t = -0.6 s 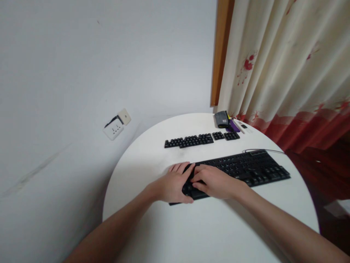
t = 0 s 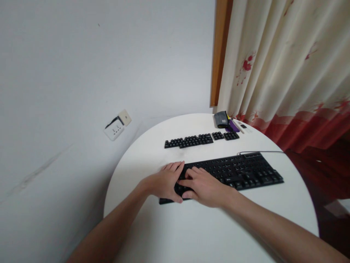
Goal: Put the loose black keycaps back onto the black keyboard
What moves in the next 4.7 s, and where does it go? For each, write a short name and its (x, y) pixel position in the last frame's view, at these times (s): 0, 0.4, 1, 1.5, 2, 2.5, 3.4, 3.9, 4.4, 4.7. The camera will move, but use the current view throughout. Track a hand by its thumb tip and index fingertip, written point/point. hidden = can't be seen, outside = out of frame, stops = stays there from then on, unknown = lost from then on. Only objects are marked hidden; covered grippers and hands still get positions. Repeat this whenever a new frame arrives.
black keycap: hidden hidden hidden hidden (187, 151) (187, 152) (187, 152) (188, 153) (192, 165) (191, 167)
black keycap: hidden hidden hidden hidden hidden (182, 149) (183, 151) (184, 153) (186, 166) (186, 168)
left hand: (181, 203)/(185, 163) (178, 202)/(183, 164) (185, 152)/(186, 146) (187, 154)/(187, 147) (187, 158)/(189, 152) (181, 153)/(185, 148) (186, 155)/(187, 149) (188, 156)/(191, 154) (195, 167)/(197, 167) (194, 171)/(196, 169)
right hand: (182, 198)/(180, 186) (188, 182)/(187, 178) (189, 184)/(188, 179) (190, 184)/(188, 179) (192, 172)/(191, 175) (196, 163)/(196, 168) (195, 163)/(196, 168) (198, 163)/(195, 165) (197, 165)/(196, 164) (195, 168)/(194, 167)

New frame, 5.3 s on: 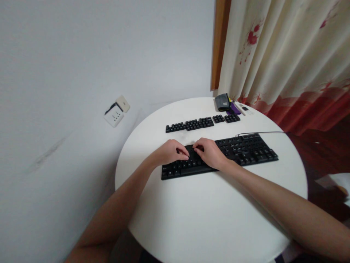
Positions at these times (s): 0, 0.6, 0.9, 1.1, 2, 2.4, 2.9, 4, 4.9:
black keycap: (195, 148) (195, 149) (195, 149) (195, 149) (195, 149) (194, 150) (195, 150) (191, 157) hidden
right hand: (197, 149)/(193, 150) (197, 149)/(193, 151) (197, 150)/(193, 151) (197, 150)/(194, 151) (196, 150)/(193, 151) (195, 151)/(192, 152) (195, 151)/(194, 152) (192, 159)/(191, 160) (193, 156)/(193, 158)

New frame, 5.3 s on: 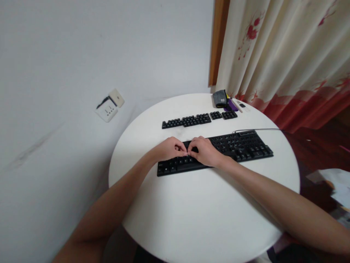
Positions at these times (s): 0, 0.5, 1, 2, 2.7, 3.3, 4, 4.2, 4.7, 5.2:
black keycap: hidden hidden hidden (187, 125) (191, 134) (187, 135) (193, 152) (194, 153) (194, 155) hidden
black keycap: hidden hidden hidden hidden (194, 134) (192, 135) (200, 133) (200, 134) (197, 139) (195, 146)
left hand: (187, 155)/(186, 156) (186, 153)/(186, 155) (187, 152)/(186, 153) (188, 127)/(191, 124) (192, 137)/(196, 134) (191, 136)/(194, 135) (192, 153)/(194, 152) (193, 156)/(195, 154) (193, 156)/(196, 156) (193, 154)/(192, 151)
right hand: (189, 153)/(189, 154) (188, 153)/(190, 154) (188, 154)/(191, 155) (205, 132)/(202, 135) (205, 134)/(202, 136) (193, 138)/(192, 139) (200, 137)/(198, 134) (200, 137)/(197, 134) (199, 140)/(196, 139) (199, 148)/(195, 148)

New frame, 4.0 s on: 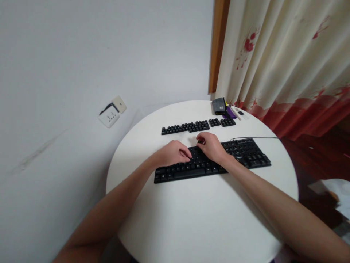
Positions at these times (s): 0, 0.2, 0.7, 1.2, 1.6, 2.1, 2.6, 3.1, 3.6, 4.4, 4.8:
black keycap: (199, 140) (198, 141) (195, 146) (193, 153) (194, 155) (194, 156) (194, 156) (194, 158) (193, 161) hidden hidden
right hand: (198, 145)/(197, 141) (198, 144)/(196, 141) (197, 148)/(194, 146) (197, 155)/(193, 156) (197, 157)/(194, 158) (197, 158)/(194, 159) (197, 158)/(194, 159) (196, 160)/(193, 159) (196, 162)/(195, 164) (196, 160)/(197, 161) (196, 160)/(196, 161)

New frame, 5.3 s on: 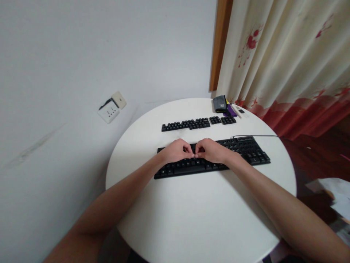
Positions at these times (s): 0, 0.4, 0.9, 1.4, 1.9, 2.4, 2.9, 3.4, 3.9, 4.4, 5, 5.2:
black keycap: hidden hidden hidden hidden (191, 128) (191, 128) (190, 129) (184, 138) (184, 139) (189, 141) (202, 155) (201, 155)
black keycap: hidden hidden hidden hidden hidden hidden hidden (187, 137) (190, 137) (215, 137) (206, 149) (205, 150)
left hand: (194, 157)/(192, 158) (195, 155)/(193, 157) (193, 153)/(192, 156) (194, 155)/(198, 156) (194, 151)/(198, 153) (191, 147)/(193, 150) (185, 138)/(188, 141) (183, 140)/(184, 135) (185, 139)/(186, 139) (190, 143)/(191, 142) (201, 155)/(204, 156) (201, 156)/(204, 157)
right hand: (198, 156)/(198, 157) (198, 154)/(198, 157) (198, 153)/(198, 155) (205, 136)/(201, 138) (204, 138)/(200, 139) (197, 135)/(193, 128) (192, 133)/(190, 130) (189, 137)/(186, 134) (190, 138)/(188, 137) (216, 138)/(214, 136) (207, 151)/(206, 150) (207, 152)/(205, 152)

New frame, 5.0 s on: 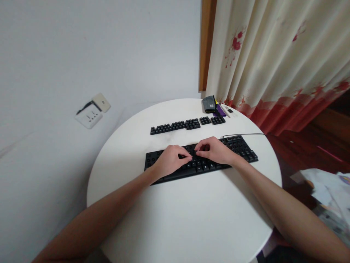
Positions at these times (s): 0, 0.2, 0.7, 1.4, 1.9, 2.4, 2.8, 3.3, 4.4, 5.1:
black keycap: (196, 151) (195, 153) (194, 156) (194, 157) (193, 159) hidden hidden hidden hidden hidden
right hand: (197, 153)/(196, 153) (197, 155)/(195, 154) (196, 157)/(195, 157) (195, 158)/(194, 159) (196, 160)/(194, 161) (196, 160)/(195, 161) (196, 160)/(194, 161) (195, 158)/(196, 160) (197, 156)/(196, 158) (198, 156)/(197, 159)

